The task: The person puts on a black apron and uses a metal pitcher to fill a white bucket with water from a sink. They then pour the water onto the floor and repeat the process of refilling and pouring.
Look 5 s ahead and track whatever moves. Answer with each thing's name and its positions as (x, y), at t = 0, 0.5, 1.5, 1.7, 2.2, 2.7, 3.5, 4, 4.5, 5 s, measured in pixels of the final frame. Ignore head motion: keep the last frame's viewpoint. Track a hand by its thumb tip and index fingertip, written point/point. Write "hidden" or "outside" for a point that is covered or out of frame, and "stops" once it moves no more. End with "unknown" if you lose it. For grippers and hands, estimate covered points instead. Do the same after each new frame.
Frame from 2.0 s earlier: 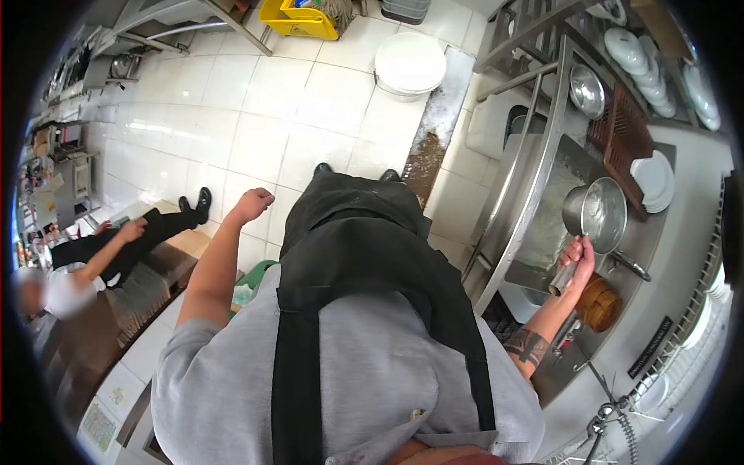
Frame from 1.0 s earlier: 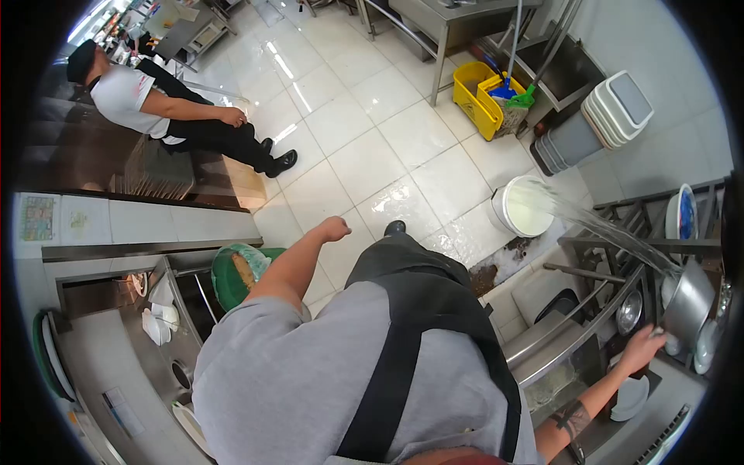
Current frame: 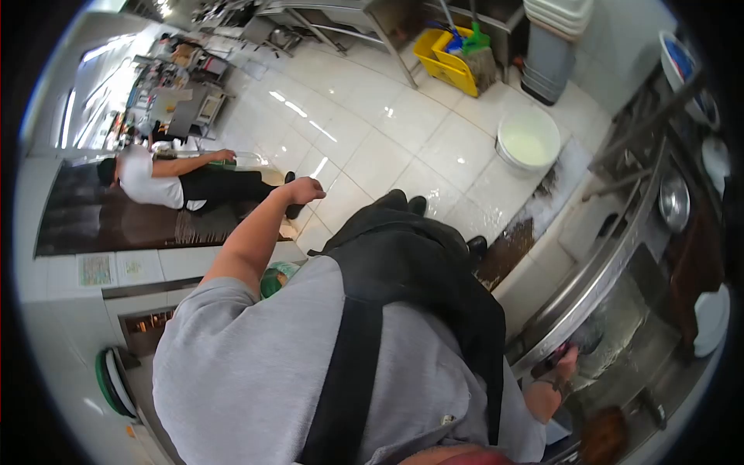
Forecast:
metal saucepan-style pitcher: (584, 337) (615, 348) (680, 162) hidden (623, 354) (595, 334) (713, 242) hidden (603, 371) (612, 339)
left hand: (325, 192)/(320, 190) (362, 178)/(359, 179) (328, 236)/(328, 240) (332, 231)/(333, 235) (359, 280)/(358, 279) (355, 246)/(354, 245) (345, 244)/(347, 246) (356, 243)/(357, 246) (372, 258)/(371, 258) (392, 247)/(390, 245)
right hand: (577, 338)/(566, 343) (604, 355)/(594, 358) (670, 206)/(669, 226) (694, 195)/(708, 208) (600, 374)/(606, 376) (580, 337)/(579, 346) (697, 271)/(694, 285) unknown

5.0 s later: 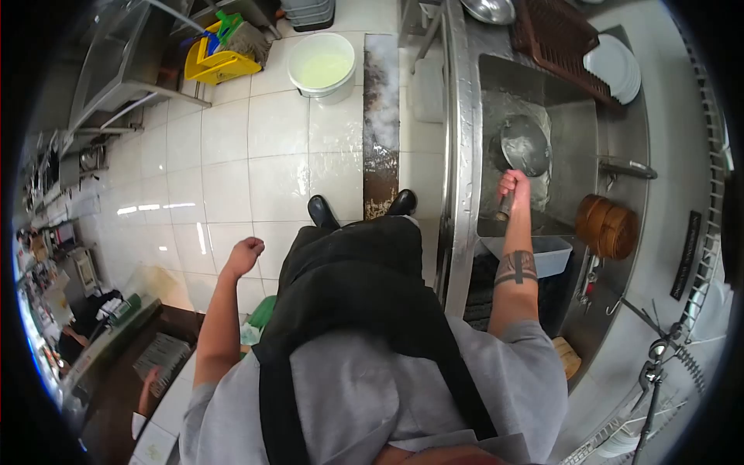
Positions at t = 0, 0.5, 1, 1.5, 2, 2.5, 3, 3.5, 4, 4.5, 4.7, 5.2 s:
metal saucepan-style pitcher: (523, 145) (533, 3) hidden (568, 152) (502, 155) (544, 110) outside outside (513, 169) (520, 140) (537, 75) outside
left hand: (261, 244)/(261, 243) (239, 264)/(241, 265) (252, 283)/(254, 282) (252, 270)/(254, 270) (273, 248)/(272, 246) (246, 260)/(248, 262) (247, 279)/(251, 279) (256, 274)/(259, 275) (268, 289)/(269, 284) (266, 269)/(268, 262) (252, 262)/(256, 256) (261, 296)/(262, 290)
right hand: (510, 166)/(515, 176) (537, 40)/(543, 46) outside (552, 187)/(563, 184) (490, 167)/(493, 173) (535, 140)/(541, 153) outside (534, 18)/(567, 10) (490, 180)/(487, 182) (507, 164)/(512, 173) (534, 114)/(539, 124) outside

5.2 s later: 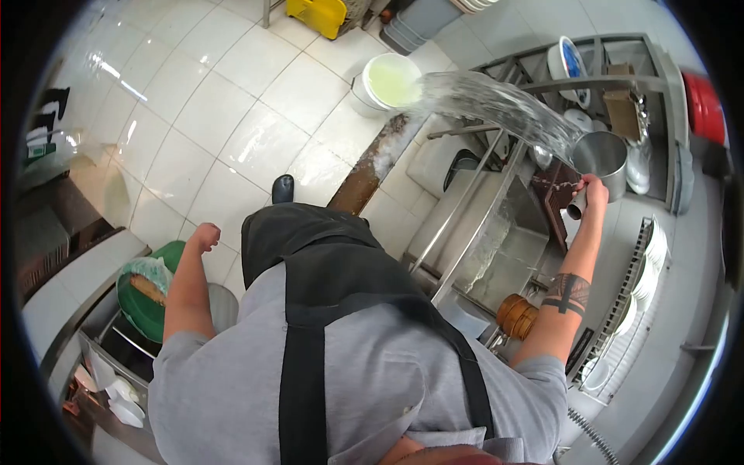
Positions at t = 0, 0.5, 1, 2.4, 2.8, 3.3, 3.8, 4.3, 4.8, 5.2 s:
metal saucepan-style pitcher: (599, 163) (567, 206) (478, 236) (627, 166) (498, 260) (501, 230) (564, 201) (576, 111) (549, 214) hidden
left hand: (215, 242)/(219, 236) (253, 223)/(256, 220) (260, 243)/(258, 237) (245, 232)/(247, 230) (263, 232)/(264, 228) (295, 214)/(295, 210) (218, 215)/(220, 214) (221, 160)/(218, 164) (301, 108)/(301, 111) (355, 84)/(350, 87)
right hand: (586, 173)/(583, 177) (533, 222)/(545, 222) (460, 239)/(456, 239) (584, 184)/(596, 188) (480, 261)/(476, 260) (488, 241)/(489, 247) (557, 210)/(556, 214) (549, 133)/(550, 140) (522, 221)/(531, 229) (511, 229)/(513, 236)

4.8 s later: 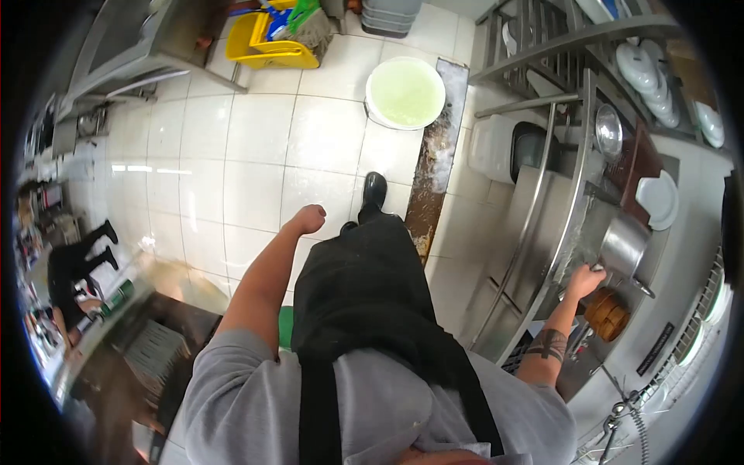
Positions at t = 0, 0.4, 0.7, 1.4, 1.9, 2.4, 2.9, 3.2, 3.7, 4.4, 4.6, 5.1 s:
white plastic bucket: (405, 93) (405, 93) (405, 93) (405, 93) (395, 89) (368, 141) (397, 120) (411, 104) (400, 105) (426, 235) (428, 280) (404, 330)
left hand: (321, 214)/(324, 213) (365, 122)/(363, 125) (367, 85)/(371, 95) (361, 73)/(366, 86) (321, 116)/(322, 124) (323, 128)/(336, 132) (355, 118)/(352, 129) (370, 103)/(367, 112) (352, 98)/(350, 105) (418, 198)/(411, 195) (433, 254)/(430, 251) (420, 325)/(417, 320)
right hand: (594, 260)/(604, 263) (585, 256)/(588, 260) (479, 176)/(485, 172) (357, 82)/(367, 83) (383, 80)/(387, 88) (403, 77)/(404, 88) (430, 96)/(434, 104) (444, 86)/(448, 95) (432, 98)/(431, 103) (436, 270)/(430, 269) (427, 314)/(421, 313) (408, 359)/(404, 357)

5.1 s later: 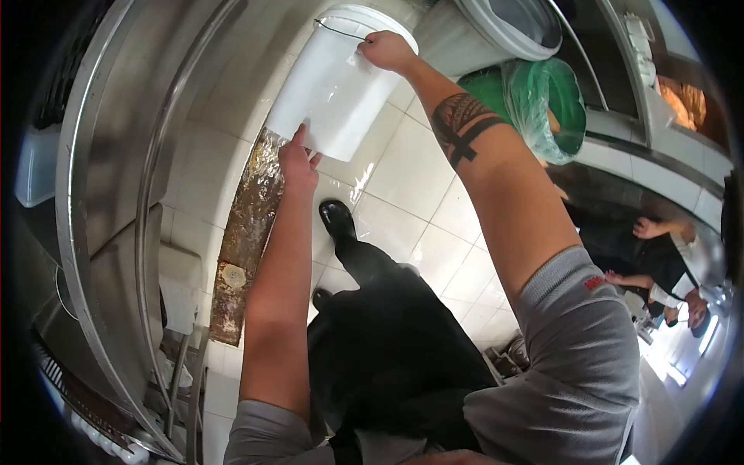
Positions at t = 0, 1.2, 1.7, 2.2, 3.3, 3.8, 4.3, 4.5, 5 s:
white plastic bucket: (337, 84) (275, 233) (341, 262) (368, 283) (299, 224) (299, 309) (296, 328) (297, 337) (297, 337)
left hand: (302, 125)/(306, 126) (250, 288)/(248, 283) (339, 311)/(330, 300) (388, 319)/(382, 306) (270, 390)/(289, 397) (282, 386)/(289, 381) (290, 374)/(294, 369) (305, 382)/(307, 371) (422, 368)/(433, 360)
right hand: (361, 44)/(366, 45) (326, 275)/(325, 269) (378, 309)/(376, 305) (399, 323)/(396, 321) (364, 376)/(343, 372) (494, 229)/(494, 225) (135, 432)/(119, 410) (94, 344)/(89, 323) (119, 282)/(123, 263)

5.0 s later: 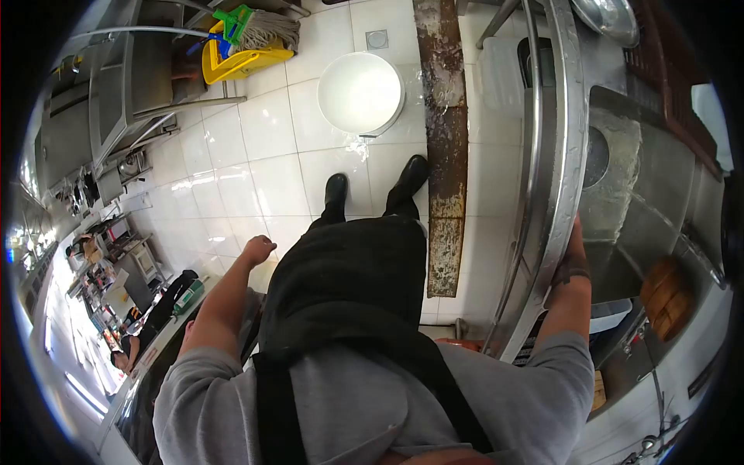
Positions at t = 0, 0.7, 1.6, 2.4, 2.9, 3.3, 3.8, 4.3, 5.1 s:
metal saucepan-style pitcher: (594, 156) (641, 202) (612, 194) (661, 93) hidden (708, 190) (579, 211) (624, 223) hidden
left hand: (277, 241)/(272, 242) (286, 231)/(284, 232) (285, 233)/(284, 231) (301, 320)/(303, 319) (313, 324)/(314, 321) (304, 316)/(308, 313) (331, 351)/(328, 347) (324, 327)/(323, 321) (317, 325)/(319, 322)
right hand: (559, 196)/(554, 201) (613, 225)/(621, 228) (587, 226)/(591, 235) (578, 313)/(586, 341) unknown

